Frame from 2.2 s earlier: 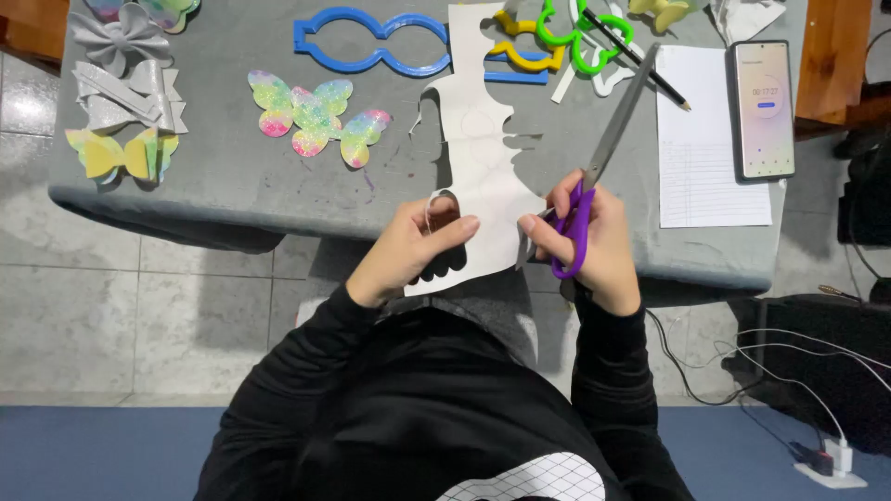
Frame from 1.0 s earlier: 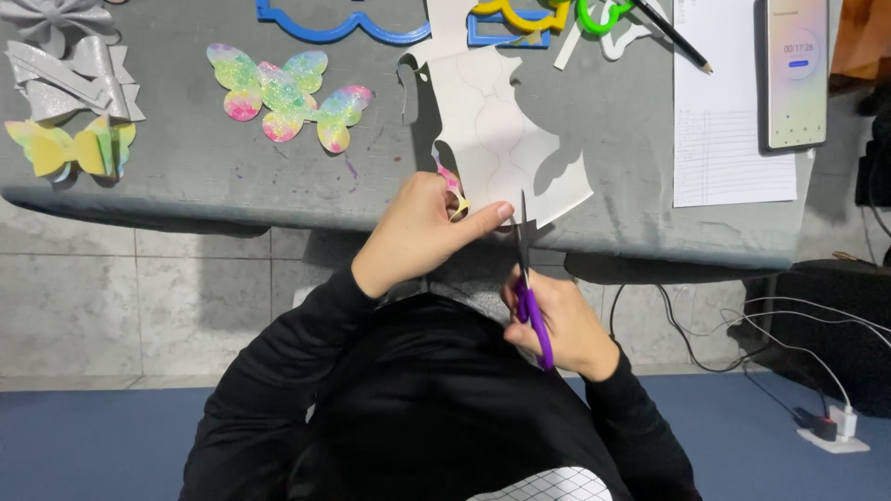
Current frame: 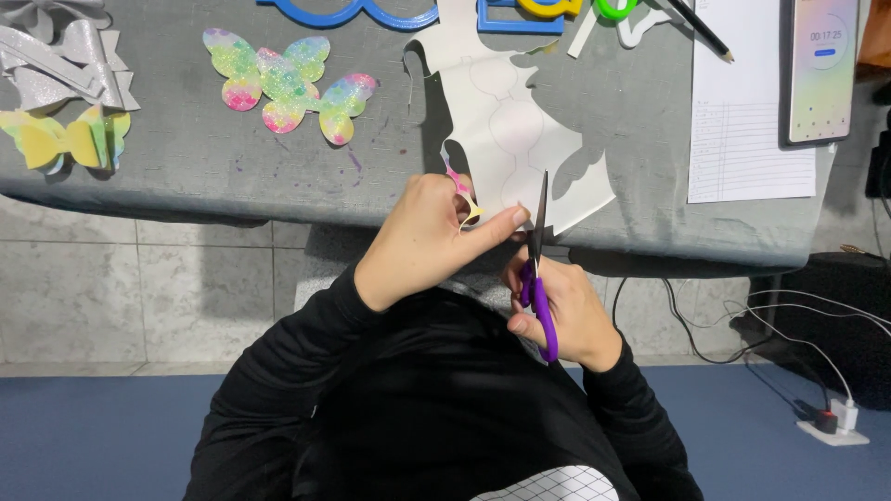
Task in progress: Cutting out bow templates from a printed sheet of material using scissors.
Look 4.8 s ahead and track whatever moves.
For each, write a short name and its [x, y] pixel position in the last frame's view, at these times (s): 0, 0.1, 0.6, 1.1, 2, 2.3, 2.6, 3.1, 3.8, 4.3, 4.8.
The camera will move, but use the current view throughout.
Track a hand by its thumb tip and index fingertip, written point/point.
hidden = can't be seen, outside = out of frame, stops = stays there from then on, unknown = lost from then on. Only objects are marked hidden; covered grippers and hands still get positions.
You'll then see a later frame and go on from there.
purple-handled scissors: [536, 267] [536, 266] [538, 266] [538, 266] [549, 262] [553, 257] [556, 256] [554, 257] [559, 263] [561, 265] [565, 269]
white-backed sheet with traced bow outlines: [508, 139] [508, 138] [512, 145] [511, 145] [525, 141] [514, 145] [515, 150] [510, 151] [512, 153] [507, 159] [511, 162]
left hand: [524, 214]/[453, 235] [524, 214]/[453, 238] [527, 219]/[455, 240] [527, 219]/[453, 240] [546, 209]/[496, 198] [568, 200]/[500, 213] [566, 213]/[516, 272] [562, 214]/[521, 272] [552, 215]/[540, 177] [551, 221]/[539, 131] [548, 227]/[536, 197]
right hand: [499, 330]/[514, 292] [500, 331]/[515, 297] [500, 329]/[517, 294] [500, 324]/[520, 299] [511, 320]/[519, 295] [523, 315]/[505, 287] [528, 313]/[502, 288] [532, 309]/[504, 288] [521, 318]/[516, 306] [532, 326]/[519, 301] [529, 335]/[530, 316]

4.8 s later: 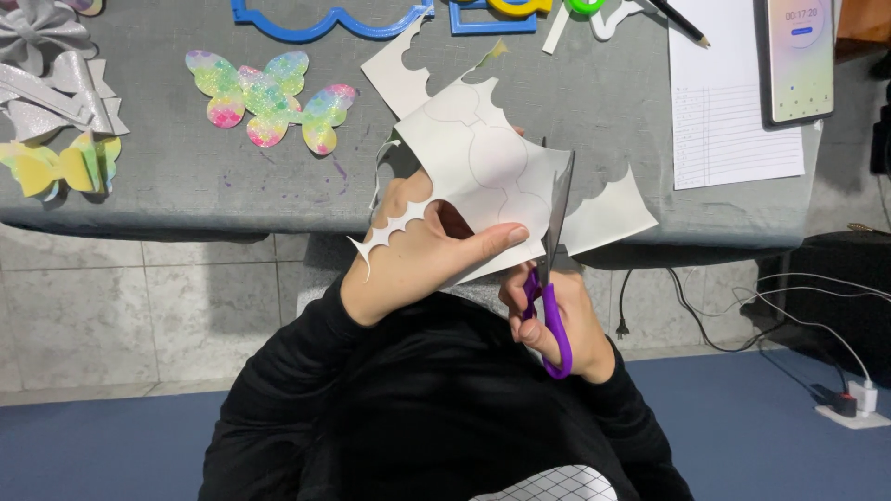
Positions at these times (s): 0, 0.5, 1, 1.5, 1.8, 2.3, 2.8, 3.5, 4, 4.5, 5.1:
white-backed sheet with traced bow outlines: [484, 164] [496, 160] [497, 160] [499, 158] [502, 162] [503, 163] [509, 168] [512, 170] [522, 174] [521, 177] [522, 182]
left hand: [524, 227]/[514, 197] [525, 229]/[495, 238] [525, 228]/[459, 261] [517, 233]/[465, 249] [516, 236]/[491, 182] [513, 241]/[462, 249] [517, 241]/[435, 249] [516, 240]/[502, 164] [520, 246]/[500, 190] [515, 252]/[508, 172] [514, 259]/[516, 160]
right hand: [514, 335]/[518, 316] [522, 328]/[514, 307] [523, 340]/[522, 315] [523, 347]/[528, 320] [535, 348]/[525, 313] [532, 346]/[540, 319] [534, 345]/[553, 324] [540, 348]/[554, 316] [565, 346]/[555, 309] [555, 346]/[577, 310] [558, 346]/[590, 309]

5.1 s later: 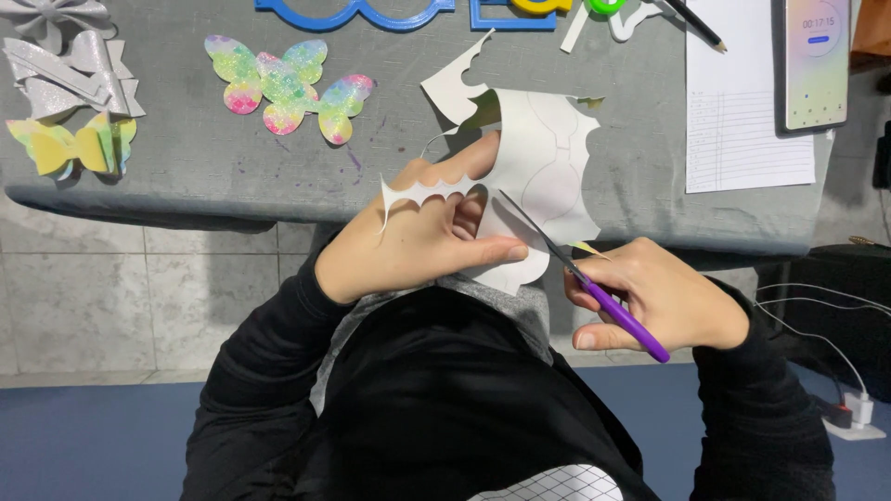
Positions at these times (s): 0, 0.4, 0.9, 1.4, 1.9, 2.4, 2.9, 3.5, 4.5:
purple-handled scissors: [572, 269] [572, 268] [565, 277] [562, 257] [565, 250] [565, 250] [567, 250] [580, 242] [583, 246]
white-backed sheet with traced bow outlines: [540, 177] [541, 178] [541, 171] [541, 176] [541, 176] [542, 175] [542, 178] [555, 163] [537, 168]
left hand: [529, 254]/[534, 155] [526, 254]/[515, 178] [532, 222]/[522, 128] [532, 230]/[522, 144] [532, 229]/[527, 142] [535, 231]/[525, 145] [531, 246]/[524, 149] [551, 191]/[545, 115] [544, 204]/[495, 212]
right hand: [568, 345]/[601, 309] [567, 344]/[609, 309] [528, 320]/[548, 311] [516, 311]/[513, 289] [513, 305]/[511, 285] [512, 300]/[509, 275] [514, 306]/[516, 287] [522, 298]/[513, 277] [518, 311]/[517, 288]

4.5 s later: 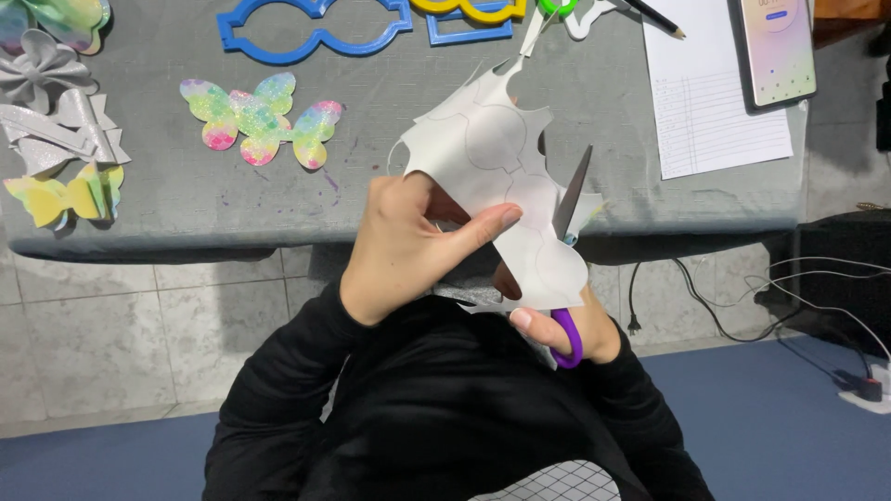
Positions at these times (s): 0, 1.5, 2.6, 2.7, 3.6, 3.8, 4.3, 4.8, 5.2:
left hand: [508, 208]/[464, 220] [510, 212]/[474, 220] [514, 218]/[459, 210] [515, 218]/[447, 216] [516, 219]/[451, 198] [514, 219]/[453, 195] [516, 224]/[449, 201] [516, 227]/[434, 193] [515, 236]/[445, 201]
right hand: [503, 314]/[502, 291] [512, 306]/[518, 305] [523, 308]/[542, 306] [525, 308]/[548, 313] [527, 307]/[547, 301] [527, 306]/[560, 303] [529, 312]/[558, 295] [534, 313]/[572, 305] [539, 320]/[559, 300]

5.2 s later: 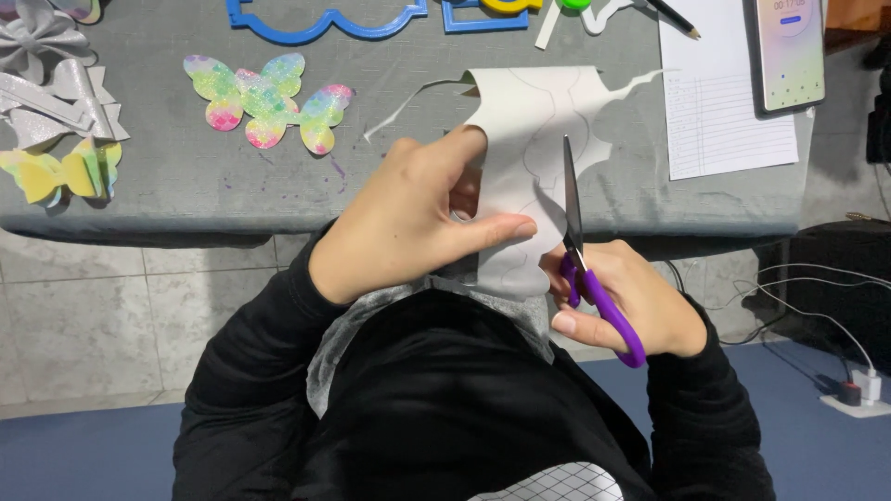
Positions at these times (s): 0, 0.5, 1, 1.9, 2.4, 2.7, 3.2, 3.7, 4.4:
purple-handled scissors: [579, 255] [581, 258] [582, 262] [579, 269] [560, 258] [562, 261] [569, 241] stops
white-backed sheet with traced bow outlines: [529, 170] [531, 170] [536, 174] [538, 183] [538, 164] [529, 192] stops
left hand: [529, 230]/[458, 192] [527, 236]/[459, 190] [526, 244]/[481, 197] [518, 254]/[466, 194] [525, 218]/[514, 116] [519, 218]/[515, 99] [528, 219]/[512, 124] [528, 220]/[516, 124] [533, 212]/[511, 127]
right hand: [548, 317]/[567, 297] [558, 323]/[593, 306] [561, 325]/[594, 304] [563, 329]/[607, 307] [528, 315]/[547, 307] [533, 315]/[553, 303] [512, 301]/[493, 222] [518, 302]/[511, 267] [509, 303]/[506, 254]

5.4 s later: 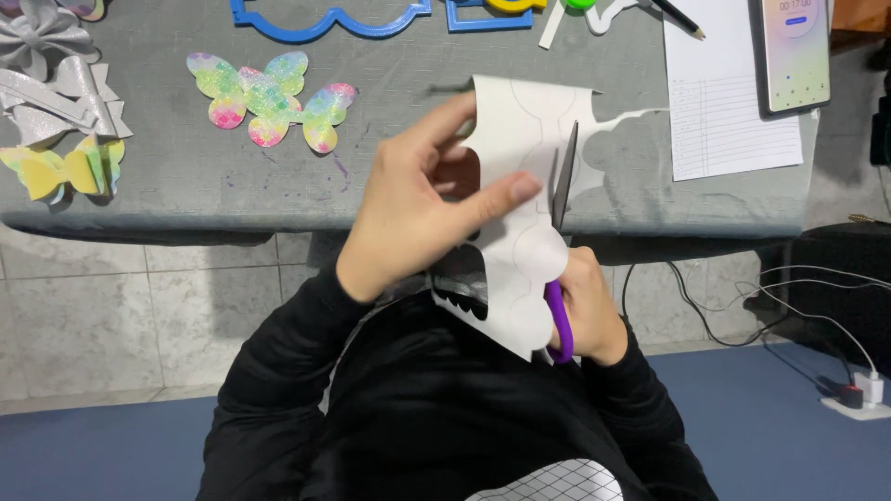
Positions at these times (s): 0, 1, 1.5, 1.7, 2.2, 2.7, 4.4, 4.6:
purple-handled scissors: [558, 234] [578, 218] [580, 215] [580, 212] [575, 214] [573, 219] [600, 183] [665, 165]
white-backed sheet with traced bow outlines: [526, 206] [522, 162] [517, 163] [519, 163] [516, 156] [524, 160] [542, 119] [513, 111]
left hand: [534, 183]/[517, 108] [539, 206]/[500, 170] [537, 204]/[501, 164] [534, 202]/[494, 155] [533, 197]/[493, 157] [531, 194]/[497, 138] [541, 135]/[496, 39] [519, 144]/[493, 49]
right hand: [518, 295]/[551, 301] [507, 297]/[510, 221] [508, 293]/[507, 254] [533, 284]/[512, 246] [561, 264]/[522, 236] [515, 290]/[516, 285] [560, 204]/[567, 212] [580, 180]/[607, 174]

